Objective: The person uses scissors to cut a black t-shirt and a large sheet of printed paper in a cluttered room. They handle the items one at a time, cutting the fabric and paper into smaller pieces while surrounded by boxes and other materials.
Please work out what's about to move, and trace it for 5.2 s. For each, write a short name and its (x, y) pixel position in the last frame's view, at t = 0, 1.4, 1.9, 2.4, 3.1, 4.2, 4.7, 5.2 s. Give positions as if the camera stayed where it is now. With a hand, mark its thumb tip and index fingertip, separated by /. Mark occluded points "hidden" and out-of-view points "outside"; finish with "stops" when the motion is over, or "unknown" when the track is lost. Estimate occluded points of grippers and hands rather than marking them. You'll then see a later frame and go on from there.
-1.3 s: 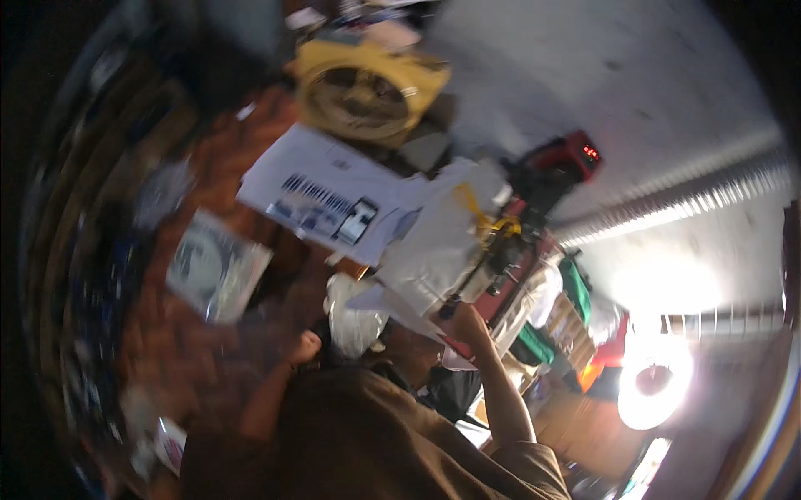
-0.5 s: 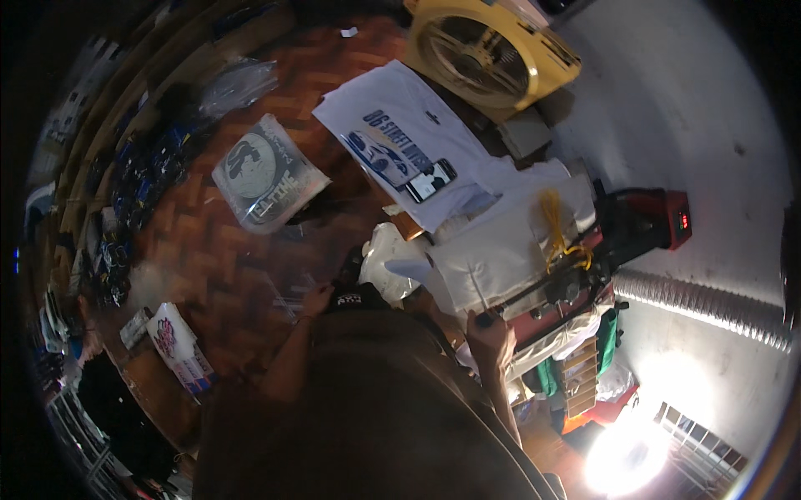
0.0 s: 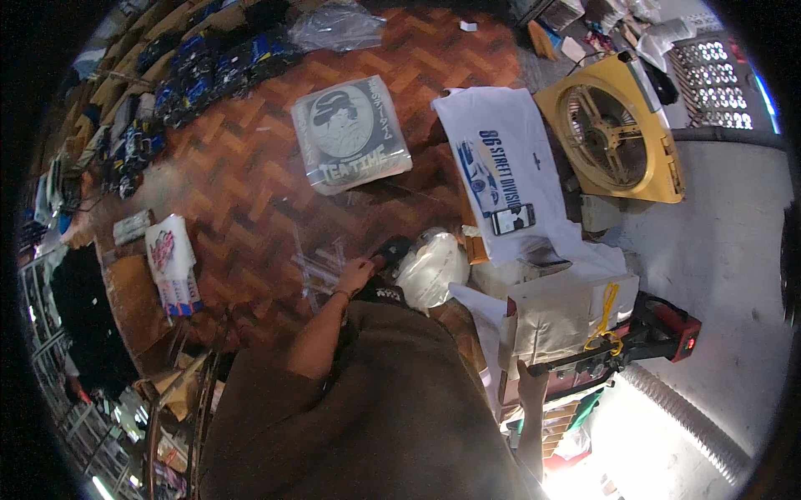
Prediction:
red heat press lid with handle: (566, 331) hidden (633, 387) stops
black t-shirt with cat print: hidden (453, 420) (453, 420) (453, 420) (453, 420) (380, 416) (374, 402) (366, 390)
translucent cat print transfer film: hidden (386, 409) (386, 409) (386, 409) (371, 420) (346, 378) (342, 345) (333, 280)
left hand: (374, 263)/(371, 266) (497, 270)/(491, 277) (460, 274)/(455, 281) (400, 265)/(400, 254) (401, 379)/(406, 397) stops

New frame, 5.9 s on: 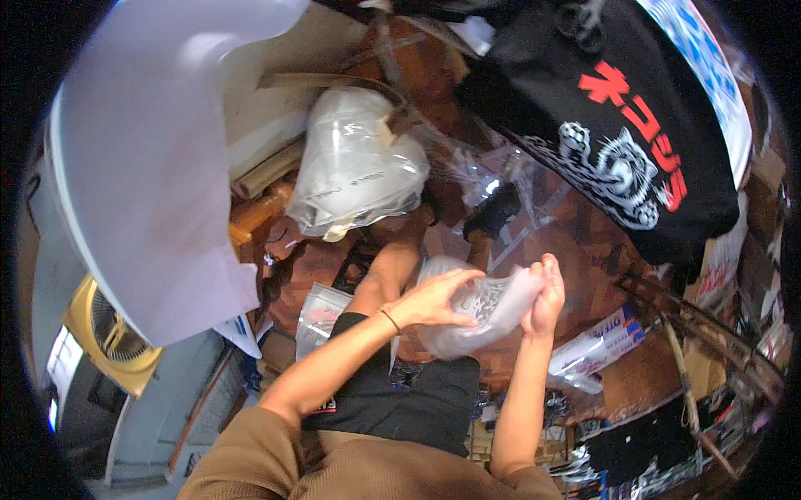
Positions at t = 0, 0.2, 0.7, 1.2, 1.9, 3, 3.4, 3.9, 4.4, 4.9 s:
translucent cat print transfer film: (482, 306) (470, 316) (330, 213) (339, 172) hidden hidden hidden hidden hidden hidden
black-handled scissors: (584, 19) (584, 19) (584, 19) (584, 19) (584, 19) outside hidden hidden hidden hidden
left hand: (473, 328)/(483, 274) (477, 324)/(486, 272) (318, 221)/(324, 216) (329, 166)/(321, 162) (351, 226)/(348, 221) (573, 40)/outside unknown
right hand: (550, 264)/(540, 260) (554, 251)/(540, 241) (425, 224)/(428, 216) (435, 195)/(429, 199) (559, 245)/(560, 239) (699, 194)/(709, 185) (708, 186)/(729, 178) (718, 229)/(726, 235) unknown

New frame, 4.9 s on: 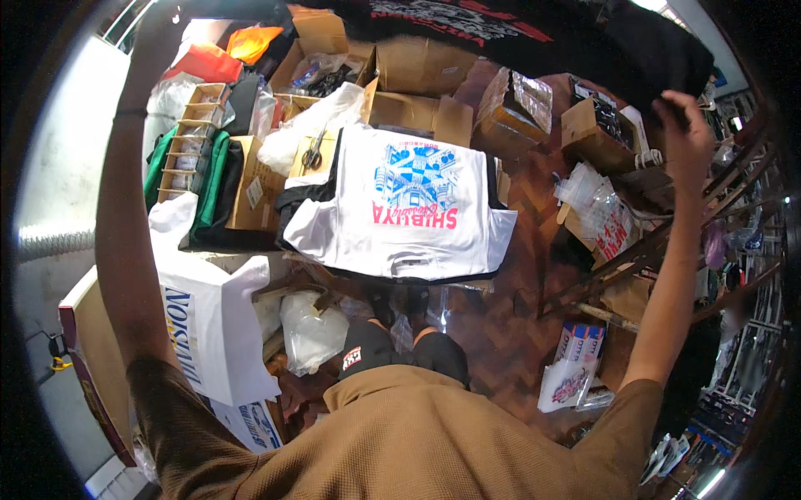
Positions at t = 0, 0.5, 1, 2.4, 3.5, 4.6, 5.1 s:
white Street 86 Division t-shirt: (200, 319) (200, 319) (200, 319) (200, 319) (200, 319) (204, 339) (258, 318)
black t-shirt with cat print: (463, 27) (407, 195) (403, 209) (342, 237) stops
small square transfer film: hidden (381, 201) (381, 222) (423, 318) hidden hidden hidden
left hand: (194, 16)/(190, 9) (315, 257)/(320, 253) (333, 284)/(334, 279) (386, 299)/(366, 288) (250, 397)/(256, 385) (284, 446)/(295, 440) (297, 412)/(292, 416)
right hand: (663, 106)/(665, 96) (506, 265)/(501, 259) (493, 278)/(488, 273) (425, 306)/(423, 304) (335, 280)/(335, 274) (244, 240)/(262, 243) (313, 235)/(310, 231)

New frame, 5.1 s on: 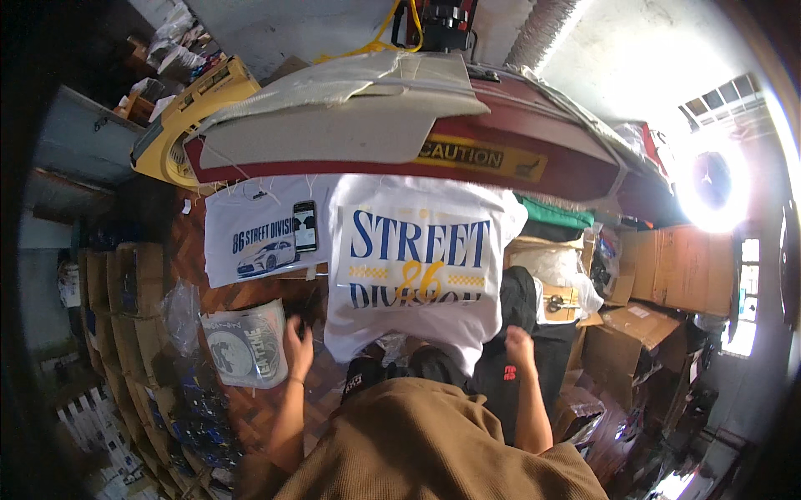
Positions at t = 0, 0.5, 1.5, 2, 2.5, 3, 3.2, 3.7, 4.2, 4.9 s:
white Street 86 Division t-shirt: (416, 272) (415, 249) (433, 419) (423, 436) (370, 421) (454, 397) (466, 378) (483, 374) stops
left hand: (312, 329)/(301, 317) (331, 151)/(327, 143) (106, 198)/(122, 159) (312, 134)/(343, 109) (293, 335)/(292, 319) (526, 309)/(532, 301) (539, 331)/(546, 320) (278, 387)/(275, 387) (278, 407)/(281, 404) (274, 372)/(280, 376)
right hand: (506, 337)/(508, 330) (529, 182)/(532, 177) outside outside outside (493, 487)/(494, 485) (512, 459)/(517, 459) (396, 441)/(395, 439) (513, 376)/(512, 373) (412, 427)/(418, 423)

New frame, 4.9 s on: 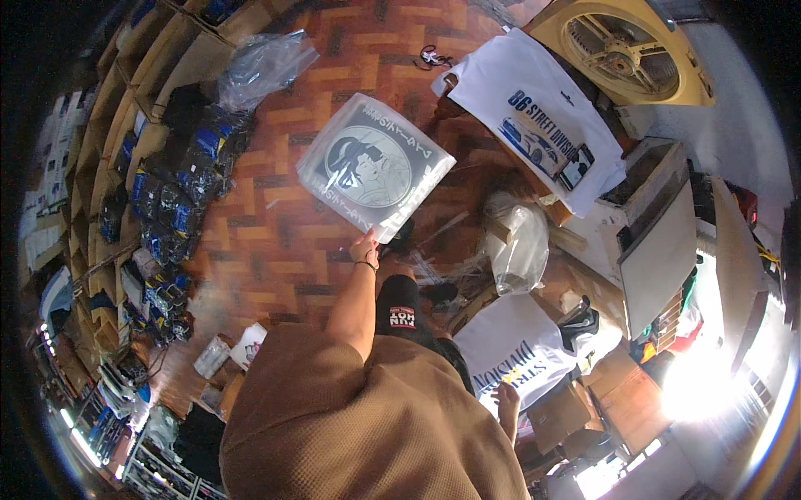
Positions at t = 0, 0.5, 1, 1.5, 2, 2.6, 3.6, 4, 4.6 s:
black-handled scissors: (604, 368) (604, 368) (604, 368) (604, 368) (604, 368) (604, 368) (588, 356) (580, 371) (578, 376)
Tea Time printed transfer sheet: (374, 166) (387, 175) (469, 216) (516, 257) (626, 127) (650, 281) (621, 268) (632, 287) (637, 295)
left hand: (372, 226)/(369, 233) (365, 218)/(375, 218) (387, 252)/(413, 214) (473, 268)/(485, 228) (707, 153)/(699, 142) (610, 314)/(605, 317) (606, 309)/(603, 307) (607, 317)/(604, 315) (605, 328)/(598, 329)
right hand: (501, 384)/(499, 381) (448, 280)/(441, 275) (440, 225)/(392, 216) (613, 308)/(602, 311) (701, 252)/(696, 241) (641, 333)/(635, 332) (587, 346)/(579, 352) (585, 365)/(581, 362) (569, 366)/(555, 369)

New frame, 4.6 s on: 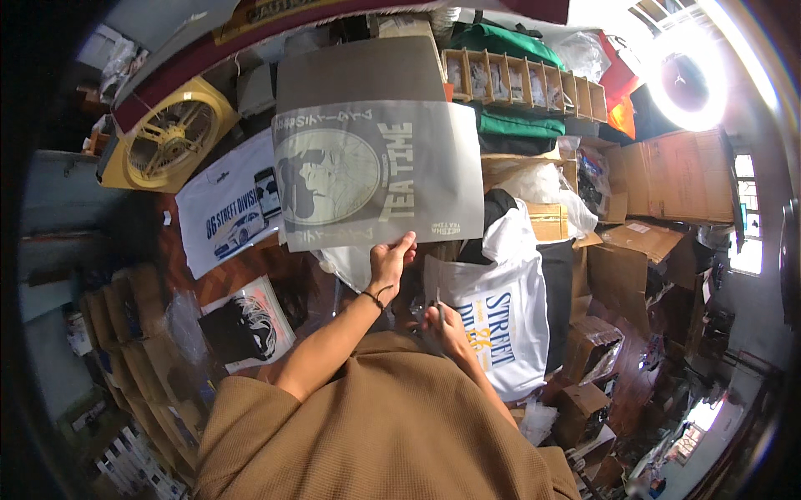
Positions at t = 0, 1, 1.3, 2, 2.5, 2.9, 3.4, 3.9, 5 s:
black-handled scissors: (437, 310) (413, 279) (413, 279) (412, 278) (413, 274) (414, 271) (415, 267) (418, 262) (424, 257)
left hand: (411, 234)/(413, 242) (409, 234)/(412, 238) (410, 235)/(413, 240) (411, 237)/(412, 250) (410, 239)/(412, 252) (412, 241)/(415, 252) (413, 246)/(416, 254) (415, 248)/(419, 256) (420, 253)/(419, 258)
right hand: (428, 309)/(427, 322) (409, 295)/(416, 309) (409, 295)/(416, 311) (408, 292)/(414, 309) (409, 288)/(415, 304) (408, 284)/(419, 300) (412, 276)/(417, 292) (416, 268)/(419, 283) (422, 255)/(423, 265)

